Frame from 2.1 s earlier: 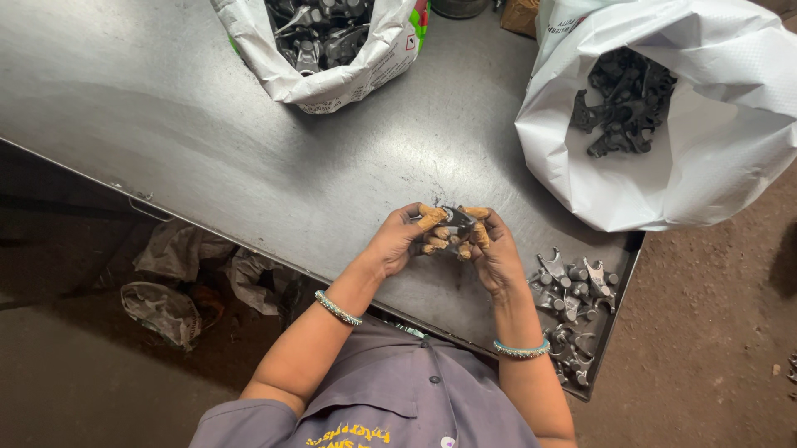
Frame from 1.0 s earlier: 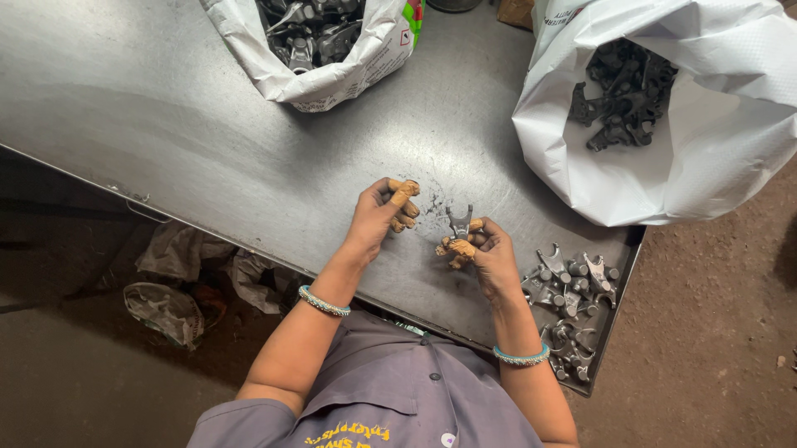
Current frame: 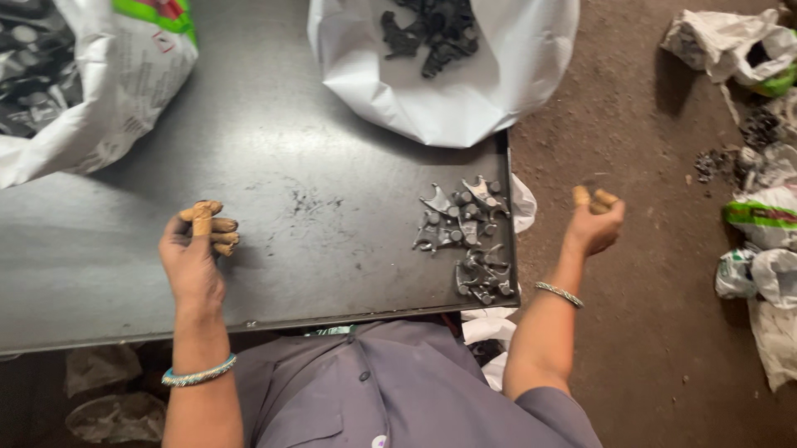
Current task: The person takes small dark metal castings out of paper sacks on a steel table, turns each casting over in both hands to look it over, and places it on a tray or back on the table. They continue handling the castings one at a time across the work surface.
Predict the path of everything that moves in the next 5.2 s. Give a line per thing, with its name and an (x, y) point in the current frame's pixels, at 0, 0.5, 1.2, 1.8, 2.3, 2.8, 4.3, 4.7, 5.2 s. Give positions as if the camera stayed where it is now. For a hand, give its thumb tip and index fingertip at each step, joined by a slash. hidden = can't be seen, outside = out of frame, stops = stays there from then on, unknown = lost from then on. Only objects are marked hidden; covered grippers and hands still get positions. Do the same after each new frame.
left hand: (203, 208)/(213, 207) (216, 205)/(219, 195) (319, 225)/(313, 208) (336, 236)/(321, 212) (348, 239)/(329, 213) (349, 246)/(332, 214) (354, 260)/(346, 246) (372, 274)/(364, 252) (363, 270)/(356, 249)
right hand: (579, 187)/(601, 195) (525, 160)/(537, 153) (292, 145)/(289, 128) (254, 226)/(246, 223) (263, 217)/(252, 216) (276, 216)/(264, 217) (277, 247)/(259, 247) (264, 250)/(245, 252) (257, 274)/(247, 277)

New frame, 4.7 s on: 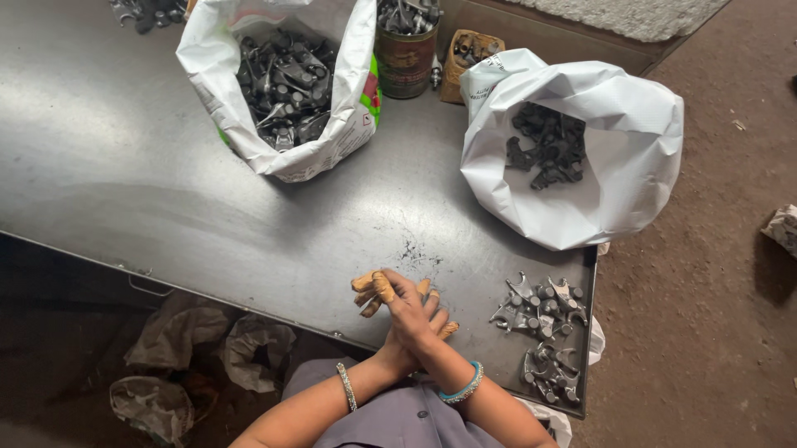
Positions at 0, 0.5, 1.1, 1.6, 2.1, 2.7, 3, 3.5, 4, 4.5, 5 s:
dark metal fork casting: hidden hidden (336, 283) (336, 283) (437, 335) (450, 307) (453, 305) (454, 288) (457, 269) hidden hidden
dark metal fork casting: hidden hidden (262, 247) (262, 247) (262, 247) (262, 247) (262, 247) (262, 247) (262, 247) (233, 258) (396, 261)
dark metal fork casting: hidden hidden (196, 154) (196, 152) (224, 200) (321, 289) (400, 283) (409, 286) (417, 289) (415, 279) (447, 246)
left hand: (447, 336)/(447, 315) (438, 333)/(437, 312) (422, 324)/(419, 298) (241, 179)/(197, 143) (248, 226)/(224, 189) (328, 296)/(316, 250) (411, 290)/(403, 258) (437, 289)/(438, 284) (393, 266)/(391, 257) (244, 267)/(219, 254) (409, 264)/(397, 239)
right hand: (379, 282)/(361, 280) (365, 299)/(355, 299) (401, 299)/(391, 296) (421, 308)/(427, 270) (440, 364)/(448, 326) (442, 327)/(460, 297) (450, 321)/(463, 300) (473, 287)/(453, 285) (479, 258)/(466, 267) (407, 294)/(410, 267) (461, 248)/(457, 228)

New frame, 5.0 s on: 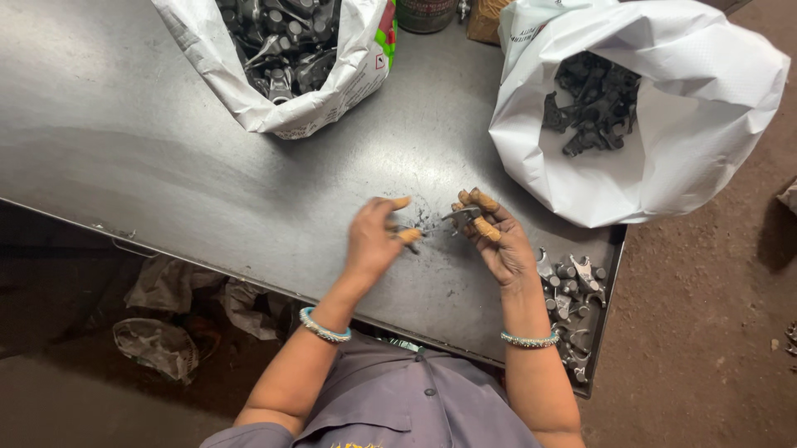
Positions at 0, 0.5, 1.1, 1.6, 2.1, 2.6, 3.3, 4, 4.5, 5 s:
dark metal fork casting: (408, 236) (421, 243) (421, 243) (453, 232) (451, 230) (448, 229) (587, 267) hidden hidden hidden
left hand: (420, 235)/(407, 205) (438, 210)/(440, 208) (391, 194)/(395, 186) (417, 221)/(426, 215) (431, 223)/(433, 219) (431, 222)/(432, 223) (411, 224)/(417, 215) (465, 299)/(462, 276) (457, 273)/(460, 259) (455, 269)/(458, 240)
right hand: (480, 220)/(476, 195) (475, 215)/(464, 208) (450, 227)/(459, 200) (471, 230)/(472, 205) (471, 231)/(474, 208) (470, 227)/(457, 226) (580, 266)/(593, 259) (630, 265)/(647, 254) (502, 179)/(512, 165) (428, 188)/(429, 175)

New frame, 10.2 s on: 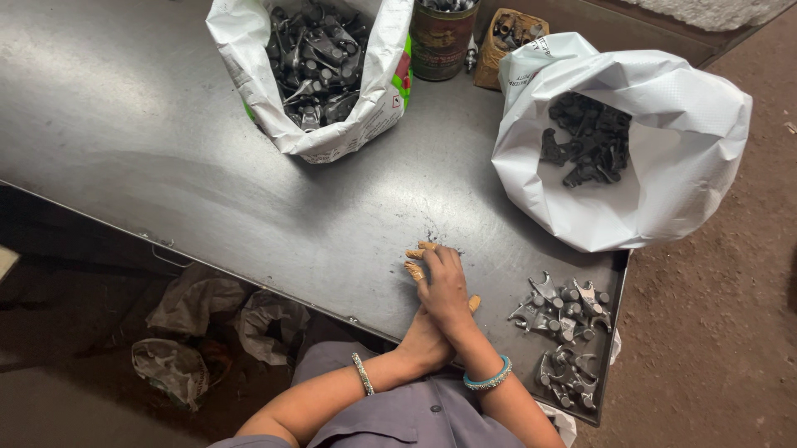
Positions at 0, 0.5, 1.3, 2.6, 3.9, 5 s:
dark metal fork casting: hidden hidden (427, 254) (398, 210) (487, 250) (711, 323)
dark metal fork casting: hidden hidden (98, 84) (192, 96) (449, 251) (449, 251)
dark metal fork casting: hidden hidden (79, 104) (79, 104) (286, 185) (437, 244)
left hand: (463, 329)/(473, 298) (461, 328)/(471, 305) (457, 326)/(462, 307) (244, 127)/(208, 88) (296, 211)/(284, 184) (433, 266)/(427, 236)
right hand: (423, 276)/(424, 254) (419, 274)/(423, 256) (409, 270)/(427, 230) (400, 224)/(404, 200) (482, 262)/(505, 247) (693, 329)/(706, 335)

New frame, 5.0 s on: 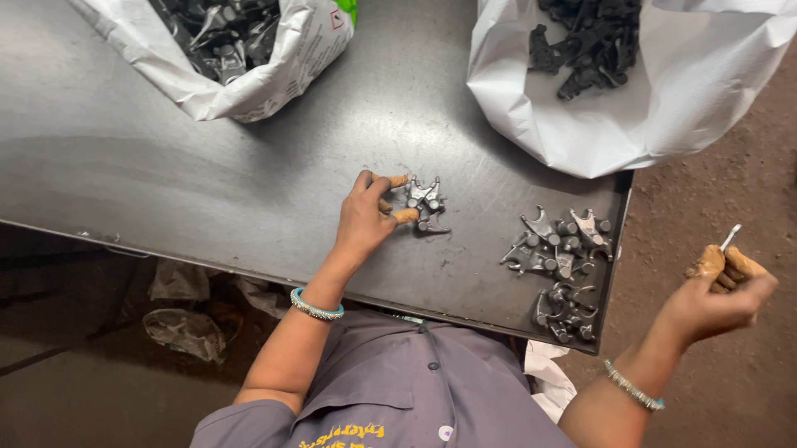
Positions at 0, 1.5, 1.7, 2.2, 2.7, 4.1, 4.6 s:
dark metal fork casting: (430, 225) (446, 229) (448, 233) hidden hidden hidden hidden
dark metal fork casting: (432, 197) (432, 197) (432, 197) (432, 197) (461, 209) hidden hidden
dark metal fork casting: (416, 193) (410, 185) (410, 185) (410, 186) (411, 192) (443, 219) (462, 232)
left hand: (416, 215)/(405, 181) (418, 225)/(426, 227) (419, 225)/(425, 226) (401, 210)/(398, 190) (407, 215)/(413, 195) (424, 227)/(419, 211) (440, 239)/(442, 215)
right hand: (708, 248)/(722, 253) (460, 240)/(454, 228) (462, 242)/(454, 237) (529, 162)/(526, 146) (478, 209)/(474, 209) (448, 242)/(467, 213) (485, 226)/(472, 226)

